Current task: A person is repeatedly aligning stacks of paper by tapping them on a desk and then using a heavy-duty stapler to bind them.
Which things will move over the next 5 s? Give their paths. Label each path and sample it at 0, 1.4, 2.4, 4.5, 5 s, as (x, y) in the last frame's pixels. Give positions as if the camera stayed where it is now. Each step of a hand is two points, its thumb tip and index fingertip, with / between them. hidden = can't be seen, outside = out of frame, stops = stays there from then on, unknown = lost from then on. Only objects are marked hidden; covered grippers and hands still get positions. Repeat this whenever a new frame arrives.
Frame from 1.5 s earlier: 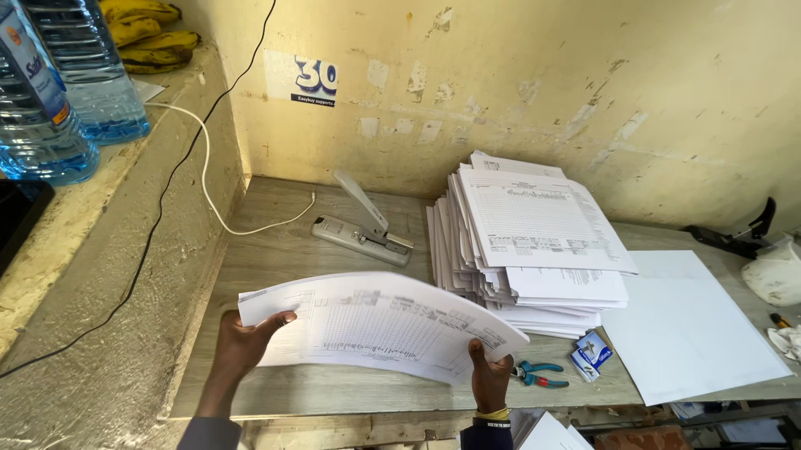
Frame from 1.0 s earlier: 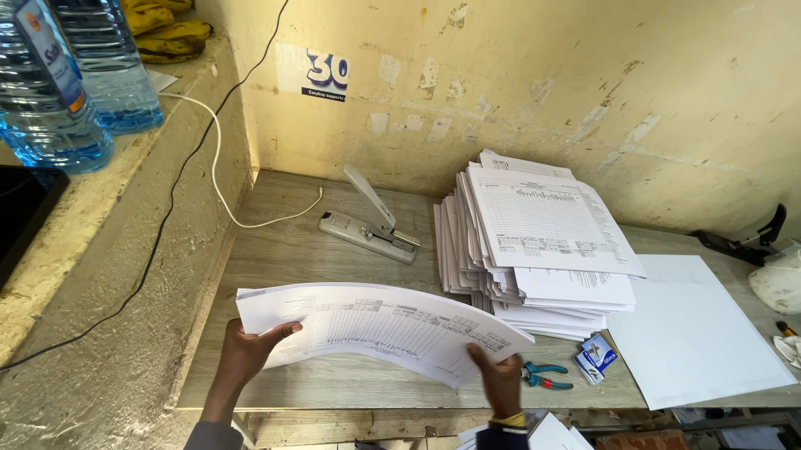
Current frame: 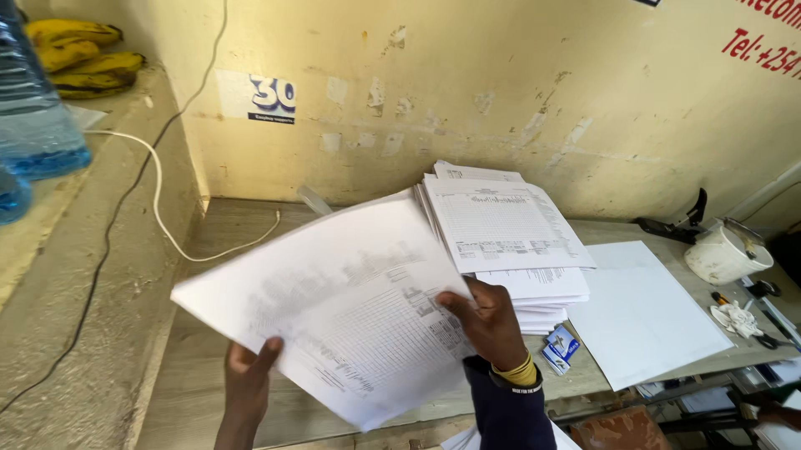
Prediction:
bundle of printed forms: (350, 306) (372, 320) (371, 329) hidden (263, 400)
grey heavy-duty stapler: (315, 202) (315, 202) (315, 202) (322, 242) (345, 282)
left hand: (280, 347)/(263, 320) (328, 353)/(315, 344) (383, 315)/(393, 273) unknown
right hand: (441, 302)/(444, 308) (416, 359)/(417, 361) (415, 363)/(412, 358) (315, 227)/(307, 205) (342, 285)/(321, 279)

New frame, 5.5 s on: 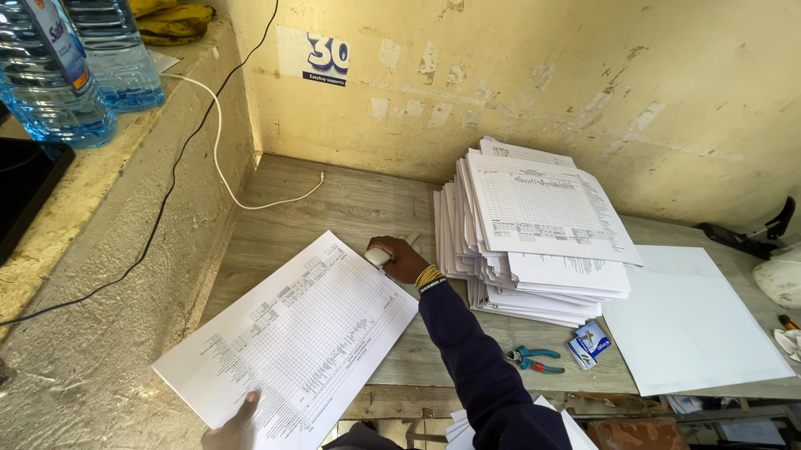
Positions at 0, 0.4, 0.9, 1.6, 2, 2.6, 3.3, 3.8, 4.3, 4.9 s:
grey heavy-duty stapler: (386, 256) (391, 259) (408, 255) (411, 252) (415, 248) (408, 255) (389, 262) (390, 260) (399, 248) (396, 247)
left hand: (256, 394)/(243, 435) (255, 391)/(232, 438) (261, 377)/(244, 422) (263, 375)/(243, 409) (267, 374)/(247, 396) (264, 373)/(243, 400) (265, 372)/(243, 406) (269, 377)/(252, 404) (269, 376)/(259, 393) (263, 380)/(243, 399)
right hand: (380, 268)/(364, 262) (386, 271)/(377, 269) (403, 272)/(391, 268) (393, 277)/(382, 273) (385, 279)/(366, 284) (372, 292)/(357, 297) (362, 247)/(383, 282) (362, 251)/(379, 280) (352, 278)/(366, 297) (359, 245)/(378, 271)

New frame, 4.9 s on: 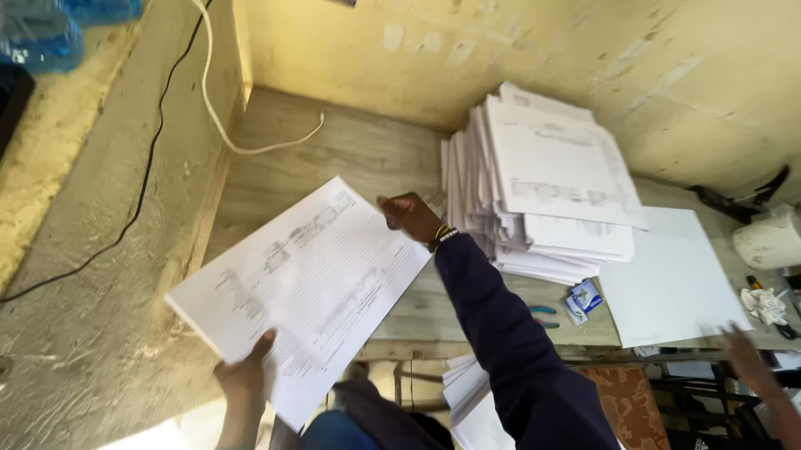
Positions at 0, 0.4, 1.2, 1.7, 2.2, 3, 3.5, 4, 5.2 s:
bundle of printed forms: (304, 295) (307, 316) (318, 320) (315, 317) (316, 313) (310, 317) (308, 325) stops
grey heavy-duty stapler: (419, 212) (406, 234) (404, 231) (402, 229) (396, 223) (414, 236) (407, 234) (413, 193) (402, 220)
left hand: (273, 340)/(252, 358) (274, 365)/(250, 395) (283, 370)/(267, 389) (282, 366)/(268, 393) (282, 361)/(267, 379) (271, 363)/(255, 381) (273, 371)/(260, 382) (269, 380)/(252, 378) (267, 369)/(254, 389)
right hand: (377, 207)/(396, 235) (382, 180)/(389, 219) (372, 188)/(378, 220) (373, 190)/(378, 218) (352, 237)/(352, 250) (366, 215)/(357, 223) (414, 227)/(393, 262) (425, 209)/(418, 214) (414, 194)/(407, 194)

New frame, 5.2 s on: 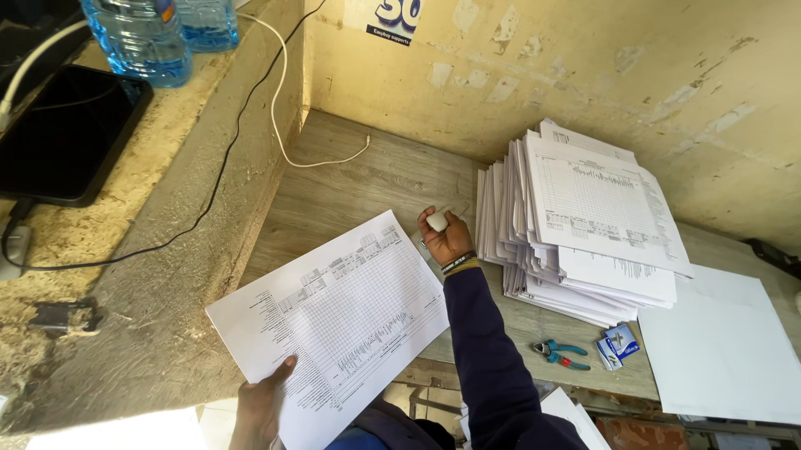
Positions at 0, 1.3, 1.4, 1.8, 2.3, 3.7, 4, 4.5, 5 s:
bundle of printed forms: (332, 323) (349, 316) (349, 313) (343, 315) (345, 307) (371, 342) (371, 340) (369, 342) (363, 334)
left hand: (295, 360)/(281, 380) (317, 354)/(306, 363) (318, 353)/(307, 364) (317, 354)/(308, 363) (312, 351)/(282, 353) (329, 376)/(301, 411) (329, 377)/(310, 408) (329, 378)/(303, 402) (330, 381)/(298, 397)
right hand: (447, 211)/(440, 211) (414, 236)/(395, 241) (410, 241)/(391, 248) (403, 262)/(389, 267) (372, 265)/(375, 269) (415, 211)/(405, 220) (413, 212)/(403, 219) (393, 236)/(386, 244) (381, 268)/(382, 269)

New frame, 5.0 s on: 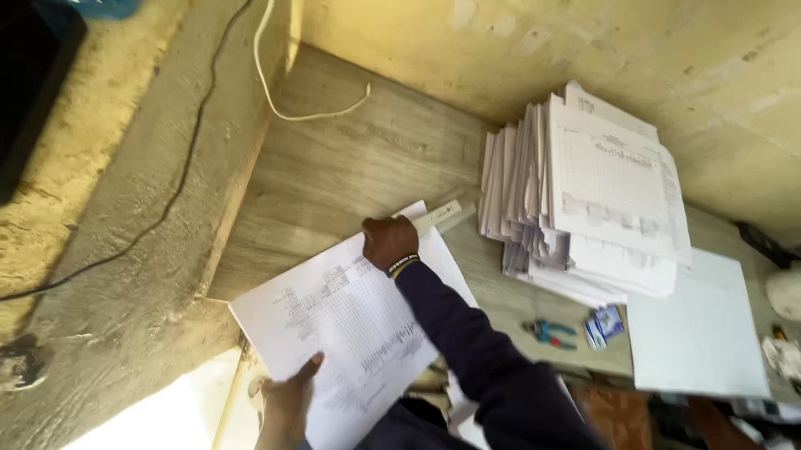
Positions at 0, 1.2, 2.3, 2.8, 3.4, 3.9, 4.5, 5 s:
bundle of printed forms: (354, 320) (340, 326) (335, 322) (352, 320) (354, 316) (351, 312) (350, 311) (338, 301)
grey heavy-duty stapler: (433, 221) (448, 195) (430, 216) (449, 219) (447, 219) (442, 216) (440, 210) (434, 201)
left hand: (319, 372)/(285, 384) (292, 382)/(266, 385) (290, 371)/(282, 390) (308, 356)/(301, 359) (311, 350)/(304, 347) (306, 347)/(301, 343) (306, 345)/(301, 345) (302, 334)/(275, 331)
right hand: (376, 254)/(378, 255) (473, 214)/(452, 218) (451, 188)/(436, 216) (460, 163)/(453, 187) (415, 191)/(397, 200) (412, 197)/(392, 202) (387, 210)/(374, 222) (367, 216)/(370, 218)

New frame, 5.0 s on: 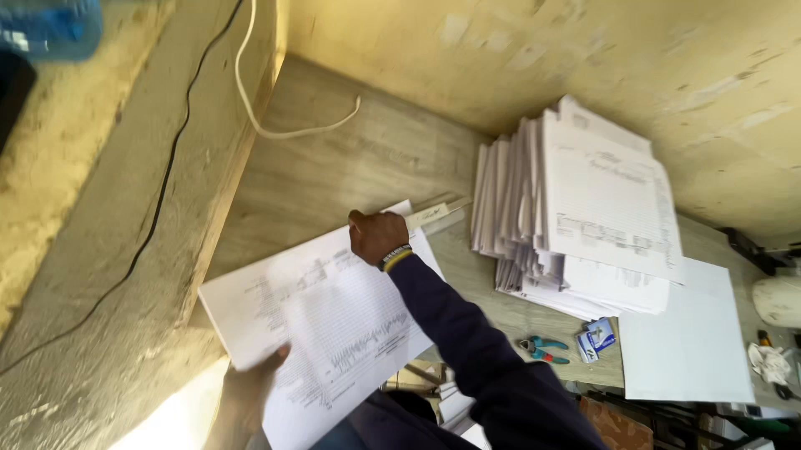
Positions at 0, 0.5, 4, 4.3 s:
bundle of printed forms: (328, 323) (336, 325) outside outside
grey heavy-duty stapler: (428, 219) (433, 233) (418, 192) (421, 184)
left hand: (290, 361)/(263, 355) (290, 374)/(273, 359) (393, 239)/(378, 210) (403, 223)/(384, 197)
right hand: (359, 235)/(362, 237) (409, 201)/(405, 209) unknown

